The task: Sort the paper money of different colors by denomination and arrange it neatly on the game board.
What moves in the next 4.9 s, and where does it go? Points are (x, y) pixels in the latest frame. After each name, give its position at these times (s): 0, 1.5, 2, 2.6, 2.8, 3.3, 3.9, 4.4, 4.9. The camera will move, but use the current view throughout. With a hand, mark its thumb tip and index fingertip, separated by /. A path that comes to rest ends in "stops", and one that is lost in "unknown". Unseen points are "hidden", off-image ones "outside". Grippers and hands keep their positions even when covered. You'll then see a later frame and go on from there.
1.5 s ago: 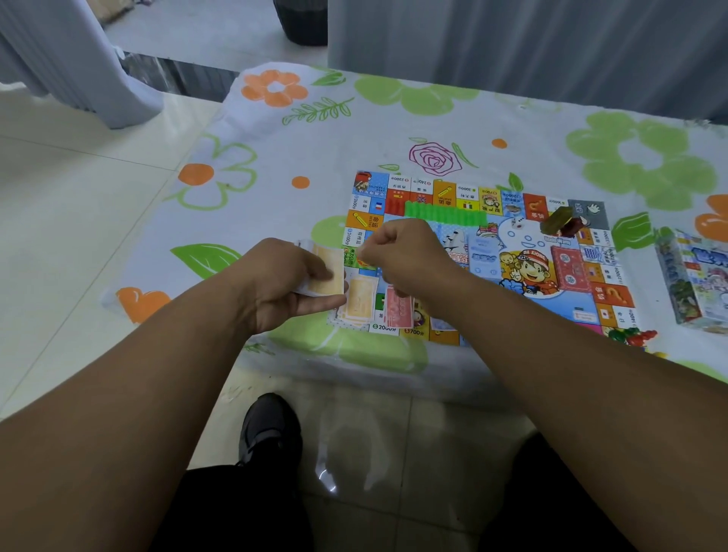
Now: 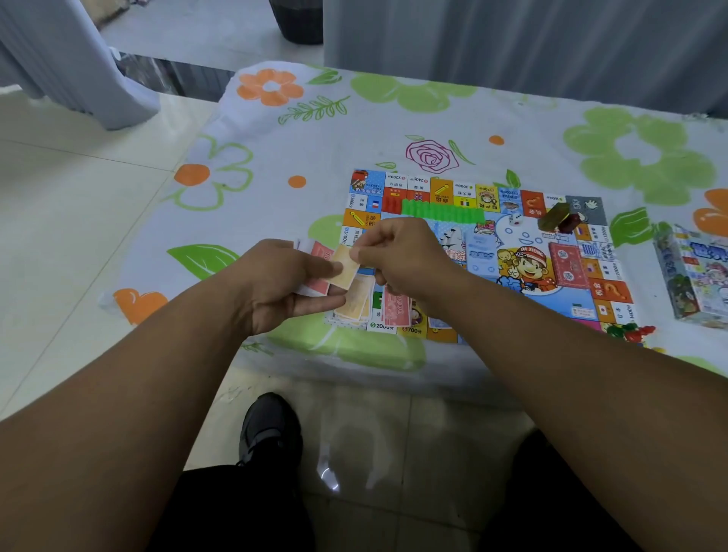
stack of mixed paper money: (313, 270) (340, 268) (351, 266) (342, 272) (339, 270) (306, 278) (316, 268) (307, 271) (317, 269)
yellow paper note: (344, 266) (356, 312) (356, 312) (356, 312) (356, 312) hidden hidden hidden hidden
red paper note: (320, 269) (399, 301) (399, 304) hidden hidden hidden hidden hidden hidden
red paper note: hidden (348, 266) (375, 274) (398, 299) (396, 308) stops
yellow paper note: hidden hidden hidden (348, 271) (351, 272) (360, 287) (357, 300) hidden hidden
yellow paper note: hidden hidden hidden hidden hidden (309, 281) (334, 273) (355, 292) (357, 299)
yellow paper note: hidden hidden hidden hidden hidden hidden hidden (312, 272) (330, 273)
left hand: (339, 279)/(341, 266) (351, 267)/(365, 258) (374, 283)/(384, 265) (342, 276)/(362, 265) (351, 280)/(365, 265) (321, 270)/(327, 263) (336, 284)/(343, 268) (324, 279)/(328, 267) (335, 285)/(345, 268)
right hand: (357, 253)/(360, 254) (403, 282)/(412, 282) (384, 256)/(391, 261) (400, 283)/(414, 281) (394, 270)/(404, 272) (368, 268)/(372, 272) (343, 254)/(351, 258) (360, 272)/(367, 275) (345, 257)/(354, 263)

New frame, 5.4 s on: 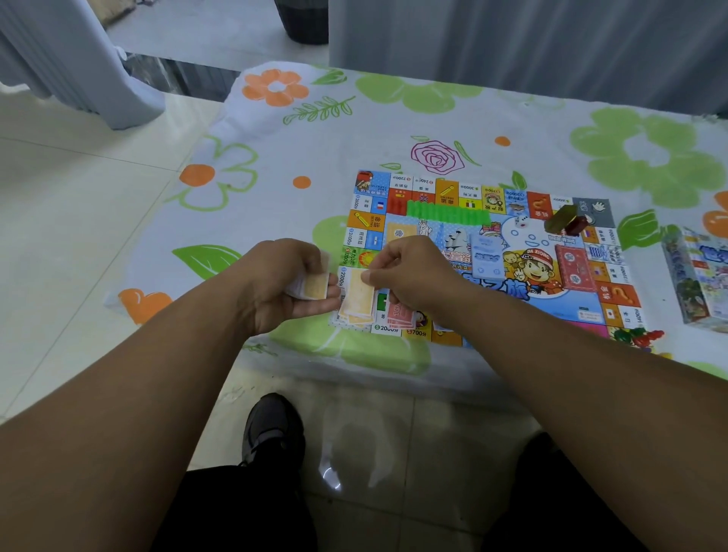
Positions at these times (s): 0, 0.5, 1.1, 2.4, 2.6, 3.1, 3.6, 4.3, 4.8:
stack of mixed paper money: (312, 278) (321, 271) (315, 275) (346, 268) (377, 264) (423, 279) (414, 280) (390, 280) (364, 280)
yellow paper note: (316, 278) (339, 277) (362, 295) hidden hidden hidden hidden hidden hidden
yellow paper note: hidden hidden (320, 275) (360, 317) (360, 317) hidden hidden hidden hidden
teal paper note: hidden hidden hidden (364, 271) (404, 270) (492, 304) (489, 316) (483, 329) (483, 329)
red paper note: hidden hidden hidden hidden hidden (427, 277) (417, 278) (404, 285) (403, 302)
left hand: (315, 275)/(326, 266) (342, 290)/(348, 271) (318, 285)/(333, 271) (366, 280)/(371, 266) (404, 276)/(404, 258) (435, 279)/(439, 276) (419, 281)/(431, 271) (415, 295)/(414, 276) (377, 282)/(384, 274)
right hand: (364, 275)/(374, 277) (347, 256)/(355, 261) (368, 273)/(373, 273) (384, 241)/(387, 260) (411, 245)/(414, 251) (493, 282)/(500, 286) (483, 294)/(490, 297) (417, 269)/(424, 270) (408, 281)/(414, 283)

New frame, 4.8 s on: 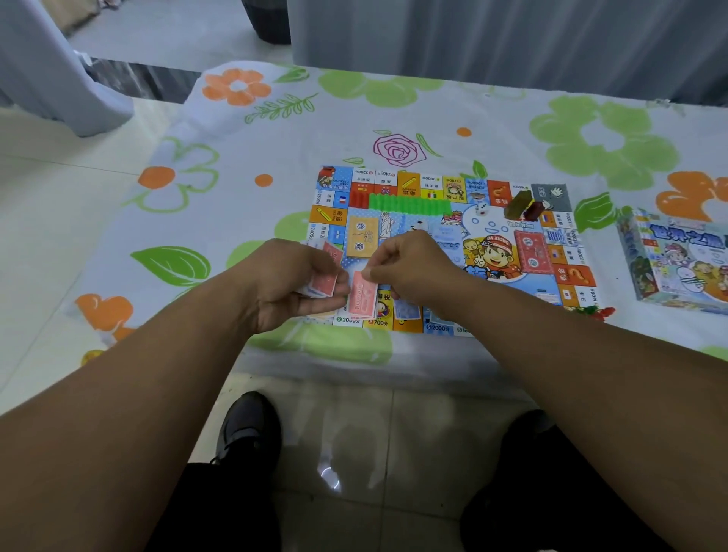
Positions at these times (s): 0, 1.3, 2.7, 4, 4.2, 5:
stack of mixed paper money: (322, 273) (321, 270) (316, 270) (315, 272) (331, 265) (408, 274)
red paper note: (325, 271) (362, 294) hidden hidden hidden hidden
red paper note: hidden (330, 272) (359, 272) hidden hidden hidden
red paper note: hidden hidden (321, 268) (362, 289) (369, 305) (369, 305)
green paper note: hidden hidden hidden (319, 272) (338, 265) (466, 296)
left hand: (334, 274)/(342, 267) (329, 278)/(340, 263) (332, 277)/(340, 267) (325, 265)/(336, 259) (333, 273)/(349, 259) (426, 273)/(428, 275)
right hand: (367, 272)/(373, 274) (366, 257)/(375, 264) (368, 255)/(376, 257) (371, 271)/(381, 275) (383, 258)/(390, 262) (471, 273)/(475, 280)

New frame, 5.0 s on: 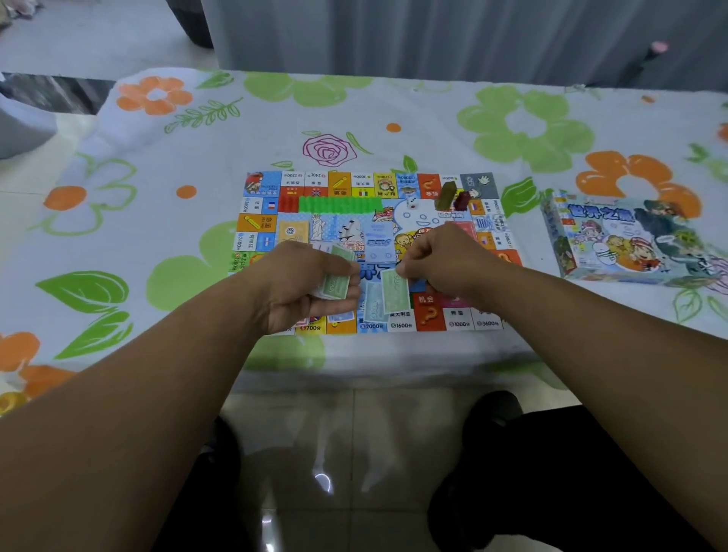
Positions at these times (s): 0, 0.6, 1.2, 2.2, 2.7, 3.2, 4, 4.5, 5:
stack of mixed paper money: (334, 275) (350, 273) (360, 274) (317, 267) (308, 259) (370, 275) (371, 280) (359, 286) (375, 281)
green paper note: (396, 291) (415, 301) (415, 301) hidden hidden hidden hidden hidden hidden
green paper note: (338, 274) (358, 276) (400, 277) (415, 301) (415, 301) (415, 301) (415, 301) hidden hidden
yellow paper note: hidden hidden (367, 274) (340, 268) (386, 274) (451, 294) (453, 302) stops
green paper note: hidden hidden hidden (318, 266) (312, 256) (378, 275) (384, 281) (415, 301) (420, 307)
green paper note: hidden hidden hidden hidden hidden hidden hidden (363, 283) (390, 282)
left hand: (351, 273)/(354, 275) (359, 282)/(368, 273) (380, 279)/(380, 272) (343, 275)/(348, 254) (330, 260)/(333, 257) (379, 277)/(390, 266) (391, 286)/(395, 270) (376, 285)/(379, 284) (397, 291)/(400, 276)
right hand: (399, 268)/(405, 274) (410, 269)/(410, 273) (413, 260)/(416, 263) (345, 240)/(356, 249) (394, 253)/(395, 255) (450, 275)/(449, 275) (399, 253)/(404, 263) (426, 284)/(429, 284) (398, 266)/(406, 266)

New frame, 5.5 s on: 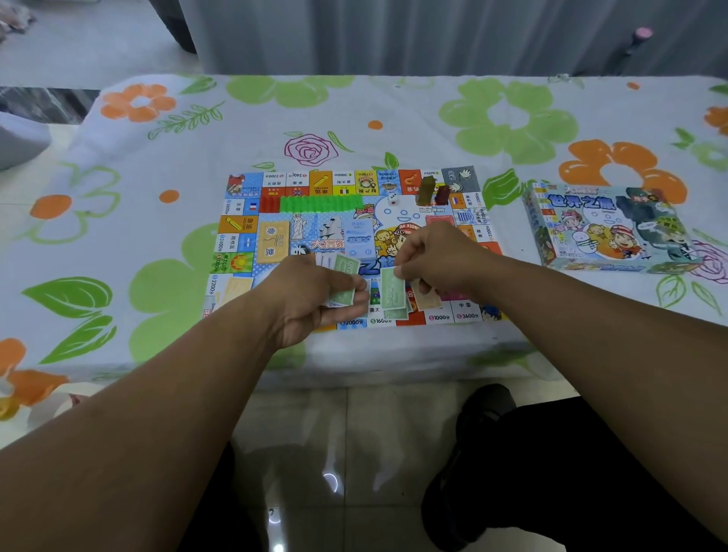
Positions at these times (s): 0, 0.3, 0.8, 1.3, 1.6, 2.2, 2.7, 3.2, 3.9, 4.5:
stack of mixed paper money: (339, 280) (343, 281) (345, 279) (339, 283) (354, 279) (366, 278) (359, 281) (317, 278) (342, 280) (342, 279)
green paper note: (344, 280) (346, 279) (365, 280) (395, 294) stops
yellow paper note: hidden hidden (346, 278) (343, 281) (366, 279) (435, 291) (431, 297) (431, 297) (430, 294) (436, 290)
red paper note: hidden hidden hidden hidden hidden (371, 277) (368, 280) (336, 275) (356, 279) (356, 278)
left hand: (359, 287)/(360, 282) (356, 279)/(360, 278) (367, 289)/(371, 270) (346, 278)/(353, 272) (368, 285)/(372, 267) (383, 281)/(385, 276) (370, 289)/(374, 267) (336, 285)/(334, 269) (355, 289)/(355, 272) (355, 288)/(353, 271)
right hand: (399, 270)/(400, 270) (403, 272)/(400, 263) (377, 258)/(378, 259) (401, 277)/(405, 275) (390, 245)/(395, 257) (435, 275)/(437, 272) (385, 246)/(394, 260) (338, 259)/(342, 256) (428, 307)/(420, 273) (441, 266)/(435, 266)

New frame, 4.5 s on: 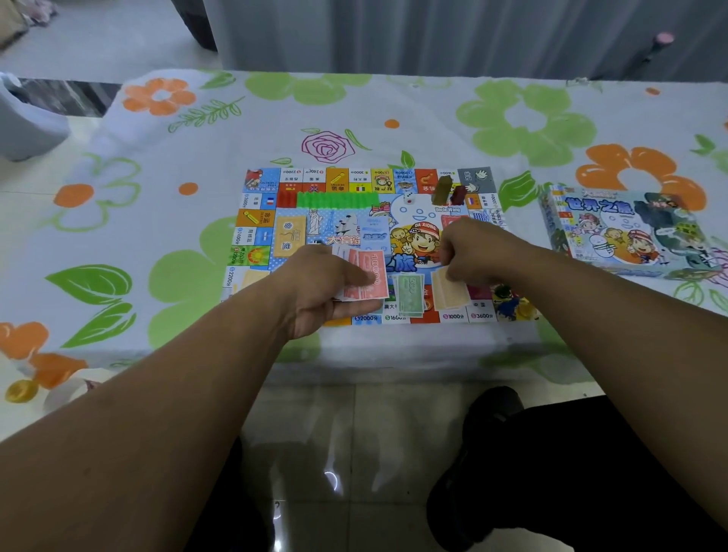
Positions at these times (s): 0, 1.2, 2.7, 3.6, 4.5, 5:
stack of mixed paper money: (358, 274) (193, 273) (235, 283) (231, 283) (269, 271) (263, 272)
yellow paper note: (448, 290) (229, 284) hidden hidden hidden hidden
yellow paper note: (452, 289) (237, 281) hidden hidden hidden hidden
red paper note: (372, 274) (202, 269) (289, 293) hidden hidden hidden
red paper note: hidden hidden (214, 282) (265, 285) (273, 309) (273, 309)
blue paper note: hidden hidden hidden (229, 282) (287, 267) (326, 288)
left hand: (372, 284)/(370, 267) (197, 278)/(190, 260) (241, 279)/(252, 267) (250, 288)/(252, 278) (290, 276)/(291, 255) (279, 275)/(284, 264)
right hand: (456, 266)/(450, 265) (251, 274)/(256, 259) (297, 263)/(306, 261) (296, 276)/(301, 270) (293, 253)/(306, 250) (335, 271)/(346, 274)

